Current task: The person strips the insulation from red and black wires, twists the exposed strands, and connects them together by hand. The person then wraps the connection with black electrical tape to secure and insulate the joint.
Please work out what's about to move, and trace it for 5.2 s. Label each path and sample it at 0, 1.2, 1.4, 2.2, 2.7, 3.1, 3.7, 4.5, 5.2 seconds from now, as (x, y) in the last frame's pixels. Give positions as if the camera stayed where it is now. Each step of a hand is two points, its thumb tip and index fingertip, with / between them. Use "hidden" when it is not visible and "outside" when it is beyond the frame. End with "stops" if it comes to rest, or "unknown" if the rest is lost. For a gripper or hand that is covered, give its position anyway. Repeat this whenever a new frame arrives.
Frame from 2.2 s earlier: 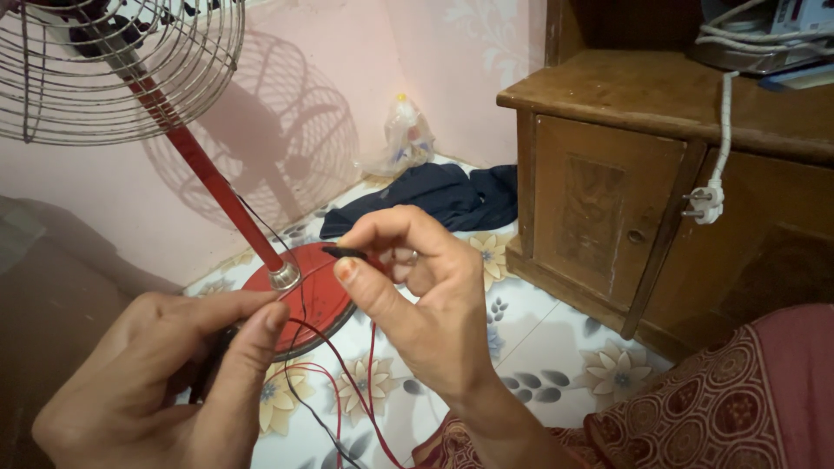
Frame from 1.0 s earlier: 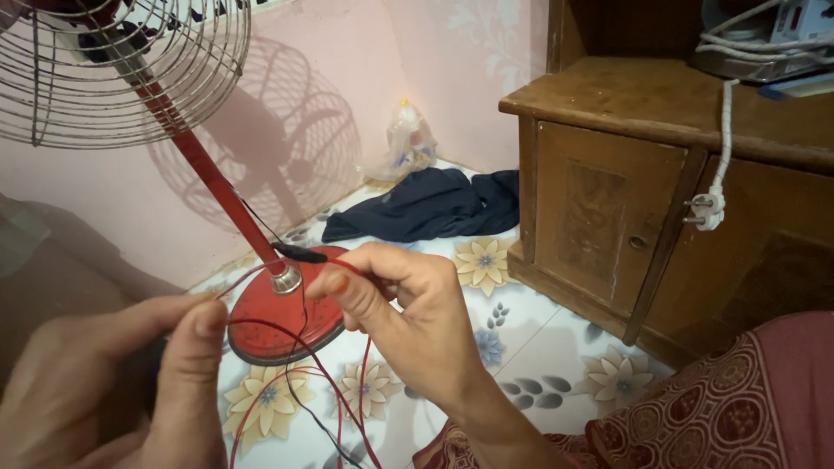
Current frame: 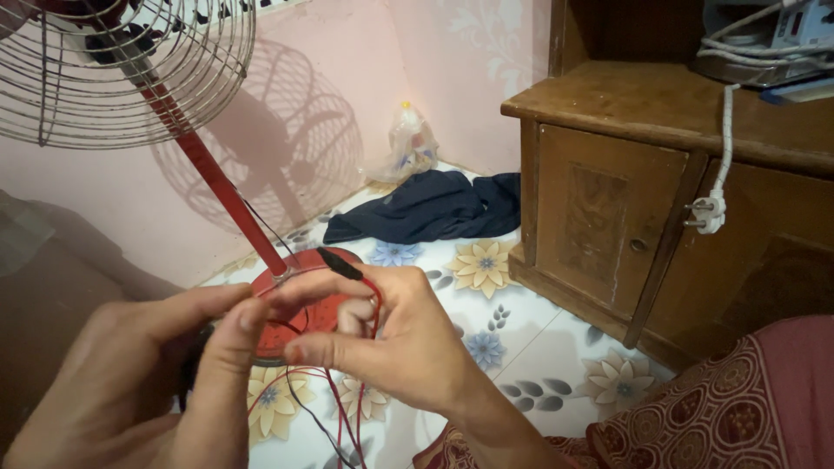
red and black wires with taped ends: (306, 332) (313, 286) (307, 293) (320, 310) (325, 306) (321, 327) (300, 338) (322, 339) (320, 355)
left hand: (255, 315)/(268, 302) (260, 311)/(244, 292) (234, 309)/(229, 293) (238, 309)/(227, 294) (256, 304)/(235, 288) (265, 304)/(249, 284) (229, 312)/(216, 303) (268, 314)/(259, 295) (277, 307)/(271, 290)
right hand: (291, 352)/(282, 303) (322, 297)/(315, 277) (314, 305)/(312, 288) (376, 268)/(361, 255) (372, 259)/(363, 260) (384, 250)/(357, 263) (356, 267)/(335, 279) (342, 276)/(321, 300) (322, 293)/(305, 302)

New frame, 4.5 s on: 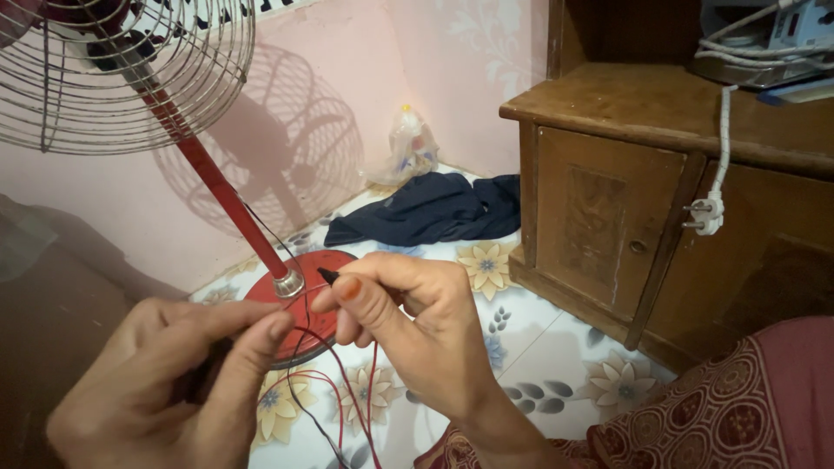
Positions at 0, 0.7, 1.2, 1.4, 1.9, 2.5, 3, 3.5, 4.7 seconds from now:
red and black wires with taped ends: (323, 343) (321, 358) (311, 355) (298, 298) (279, 306) (272, 336) (270, 328) (302, 297) (288, 249)
left hand: (270, 318)/(262, 299) (279, 311)/(274, 294) (234, 311)/(218, 305) (193, 312)/(177, 307) (121, 328)/(97, 325) (91, 324)/(61, 321) (83, 323)/(42, 319) (78, 330)/(32, 322) (114, 320)/(50, 305)
right hand: (343, 280)/(322, 305) (324, 297)/(307, 307) (312, 315)/(307, 308) (310, 317)/(310, 314) (313, 319)/(315, 316) (295, 363)/(304, 371) (346, 349)/(366, 390) (377, 275)/(373, 303) (366, 271)/(365, 297)

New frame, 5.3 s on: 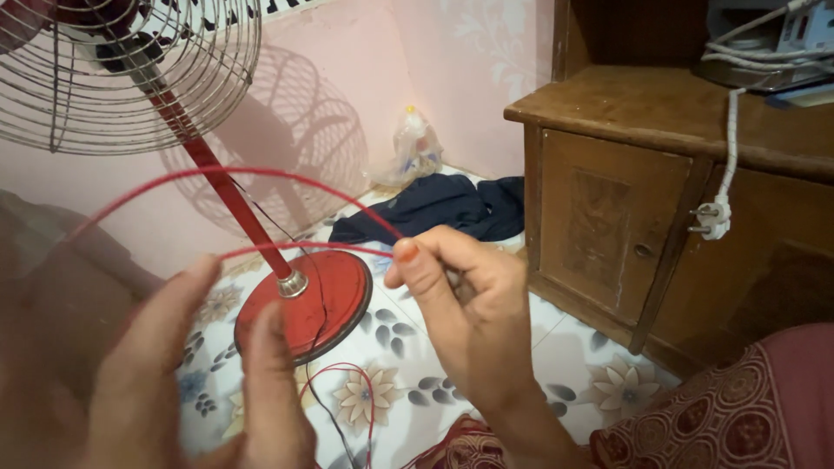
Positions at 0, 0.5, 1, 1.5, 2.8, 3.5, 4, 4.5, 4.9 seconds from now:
red and black wires with taped ends: (319, 245) (318, 293) (313, 307) (283, 300) (304, 306) (274, 298) (298, 303) (301, 312) (286, 308)
left hand: (268, 322)/(201, 291) (304, 316)/(275, 264) (287, 335)/(279, 294) (195, 314)/(176, 314) (274, 333)/(273, 296) (163, 333)/(156, 323) (263, 326)/(254, 291) (274, 331)/(272, 298) (239, 337)/(235, 306)
right hand: (402, 245)/(389, 274) (353, 286)/(356, 288) (332, 309)/(331, 302) (319, 308)/(306, 294) (321, 311)/(311, 296) (324, 309)/(317, 300) (331, 308)/(324, 304) (318, 315)/(314, 304) (315, 314)/(311, 299)

